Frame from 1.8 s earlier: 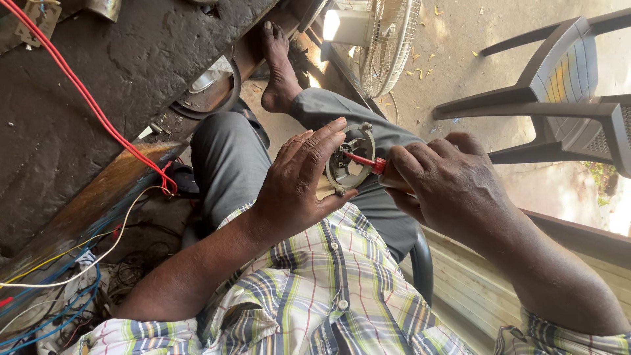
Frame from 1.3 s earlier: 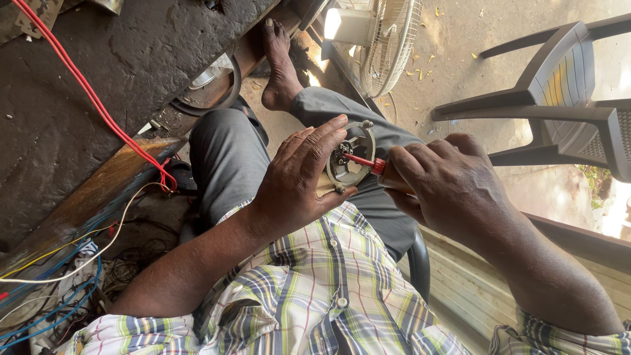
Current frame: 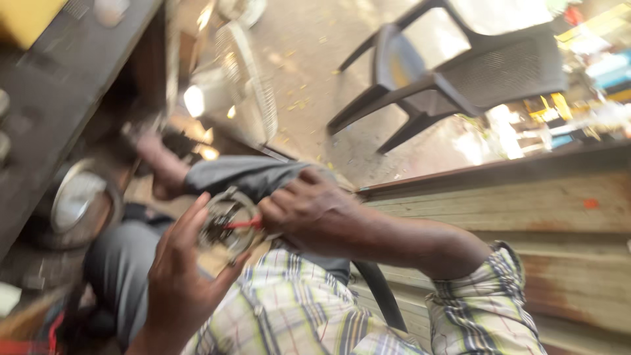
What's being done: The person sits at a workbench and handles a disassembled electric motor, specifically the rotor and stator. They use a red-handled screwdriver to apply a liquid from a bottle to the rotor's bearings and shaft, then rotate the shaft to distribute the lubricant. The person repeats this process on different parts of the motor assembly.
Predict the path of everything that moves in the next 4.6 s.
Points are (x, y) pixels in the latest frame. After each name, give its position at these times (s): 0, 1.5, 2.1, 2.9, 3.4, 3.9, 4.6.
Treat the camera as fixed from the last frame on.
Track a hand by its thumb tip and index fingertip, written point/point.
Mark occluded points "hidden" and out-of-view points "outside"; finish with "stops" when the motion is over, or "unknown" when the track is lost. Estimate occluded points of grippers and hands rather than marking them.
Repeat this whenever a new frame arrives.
light grey round motor end cover: (229, 224) (229, 237) (228, 235) (259, 214) (265, 213) (276, 206) (305, 200)
oil bottle with red nozzle: (271, 226) (282, 231) (289, 227) (297, 235) (327, 222) (326, 232) (352, 236)
left hand: (250, 256)/(205, 212) (255, 269)/(208, 220) (252, 269)/(202, 214) (277, 247)/(235, 193) (284, 250)/(239, 186) (295, 244)/(255, 185) (318, 238)/(289, 178)
right hand: (270, 230)/(275, 212) (293, 253)/(270, 216) (290, 250)/(280, 211) (292, 254)/(300, 210) (316, 244)/(331, 200) (320, 255)/(326, 211) (341, 257)/(356, 217)

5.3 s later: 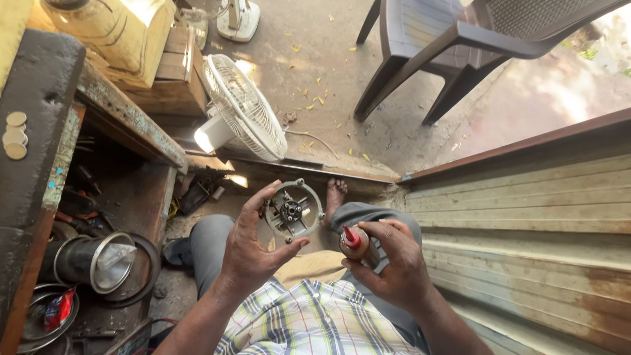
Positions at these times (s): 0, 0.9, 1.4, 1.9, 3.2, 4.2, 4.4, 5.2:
light grey round motor end cover: (294, 211) (295, 222) (294, 217) (301, 214) outside outside outside outside
oil bottle with red nozzle: (357, 244) (351, 250) (349, 245) (337, 246) (287, 336) (70, 174) (14, 162) (71, 184)
left hand: (307, 246)/(274, 191) (307, 255)/(277, 201) (305, 251)/(276, 196) (312, 253)/(281, 197) outside outside outside outside
right hand: (349, 265)/(363, 226) (342, 269)/(357, 233) (340, 264)/(355, 226) (330, 266)/(342, 225) (284, 350)/(290, 323) (78, 187)/(44, 157) (39, 176)/(6, 152) (36, 198)/(28, 174)

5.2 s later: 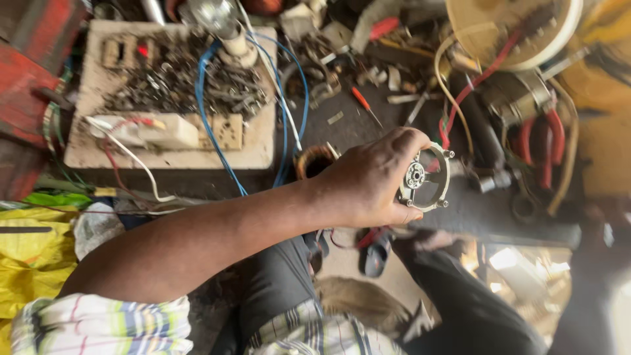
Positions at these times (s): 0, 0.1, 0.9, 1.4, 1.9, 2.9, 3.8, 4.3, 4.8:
light grey round motor end cover: (424, 177) (419, 161) (350, 114) stops
metal motor end bracket with rod: (304, 16) (304, 16) (304, 16) (310, 27) (315, 39) (421, 188) (416, 198) (425, 196) (430, 196)
oil bottle with red nozzle: (603, 232) (614, 242) (614, 247) (613, 251) (599, 258) (530, 244) (491, 240) (479, 238) (473, 227)
left hand: (418, 215)/(426, 146) (414, 193)/(420, 129) (307, 131)/(309, 71) (307, 67)/(295, 20) (268, 14)/(309, 10) (415, 228)/(412, 157) (421, 240)/(400, 168) (416, 228)/(422, 178) (415, 227)/(425, 179)
right hand: (587, 215)/(600, 210) (589, 212)/(601, 209) (581, 225)/(607, 224) (574, 258)/(603, 256) (539, 254)/(565, 255) (509, 252)/(551, 226) (483, 255)/(505, 224) (467, 253)/(483, 216) (464, 241)/(474, 215)

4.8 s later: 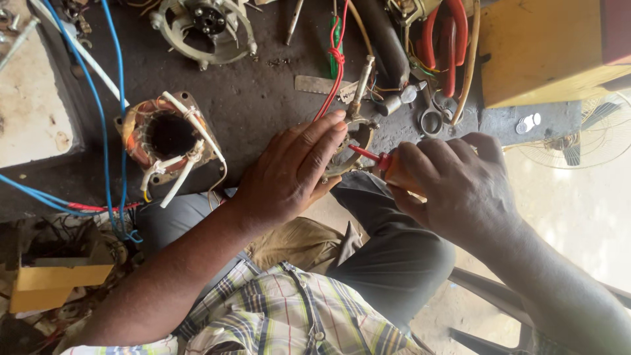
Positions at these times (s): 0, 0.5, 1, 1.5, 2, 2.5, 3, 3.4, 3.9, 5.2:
metal motor end bracket with rod: (349, 146) (351, 144) (351, 143) (369, 153) (371, 132) (367, 119) (362, 120) (359, 126) (343, 141) (342, 145)
oil bottle with red nozzle: (400, 171) (391, 168) (395, 167) (395, 170) (398, 156) (399, 157) (395, 168) (404, 171) (394, 181) (382, 184)
left hand: (337, 180)/(340, 124) (337, 179)/(342, 125) (336, 171)/(342, 127) (343, 158)/(379, 137) (353, 156)/(389, 121) (364, 141)/(374, 127) (360, 138)/(367, 143) (370, 166)/(351, 114) (353, 180)/(335, 116) (341, 180)/(336, 125)
right hand: (392, 187)/(402, 157) (382, 184)/(393, 157) (387, 185)/(394, 152) (392, 196)/(404, 159) (392, 167)/(413, 141) (386, 176)/(410, 158) (382, 181)/(401, 170) (387, 185)/(414, 169) (378, 194)/(400, 170) (369, 199)/(385, 169)

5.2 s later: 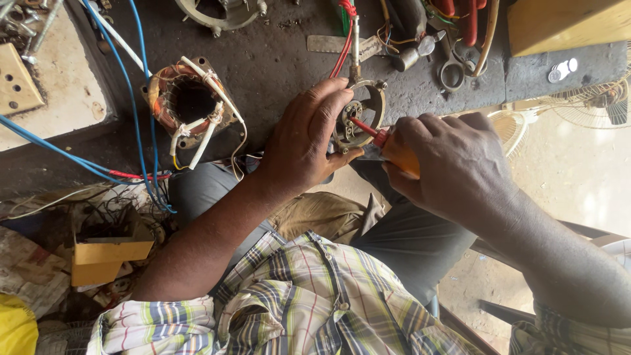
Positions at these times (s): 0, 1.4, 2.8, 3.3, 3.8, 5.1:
metal motor end bracket with rod: (358, 114) (388, 98) (340, 114) stops
oil bottle with red nozzle: (401, 152) (392, 139) (406, 138) (404, 139) (403, 139) (395, 148)
left hand: (359, 151)/(350, 90) (359, 125)/(388, 106) (352, 159)/(313, 81) stops
right hand: (389, 168)/(404, 137) (382, 157)/(410, 131) (395, 151)/(410, 126) (393, 152)/(405, 127) (392, 147)/(400, 123) (383, 154)/(389, 135)

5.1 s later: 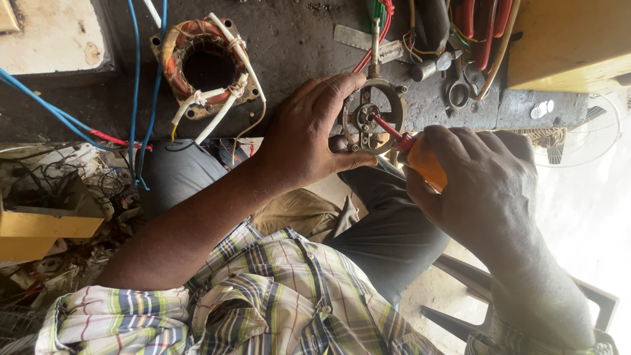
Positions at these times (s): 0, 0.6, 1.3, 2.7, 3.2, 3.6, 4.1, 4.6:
metal motor end bracket with rod: (373, 116) (372, 115) (372, 115) (373, 119) (372, 119) (371, 120) (371, 118) (385, 112)
oil bottle with red nozzle: (426, 161) (433, 166) (433, 167) (437, 157) (431, 157) (427, 163) (425, 159) (597, 138)
left hand: (374, 165)/(359, 76) (375, 165)/(358, 75) (374, 164)/(358, 75) (373, 170)/(357, 80) (374, 168)/(359, 80) (373, 168)/(357, 78) (372, 167)/(358, 79) (380, 161)/(375, 73)
right hand: (410, 164)/(424, 147) (420, 170)/(432, 146) (419, 173)/(429, 152) (422, 162)/(433, 147) (416, 164)/(428, 149) (415, 167)/(425, 147) (410, 163)/(419, 144) (578, 138)/(607, 127)

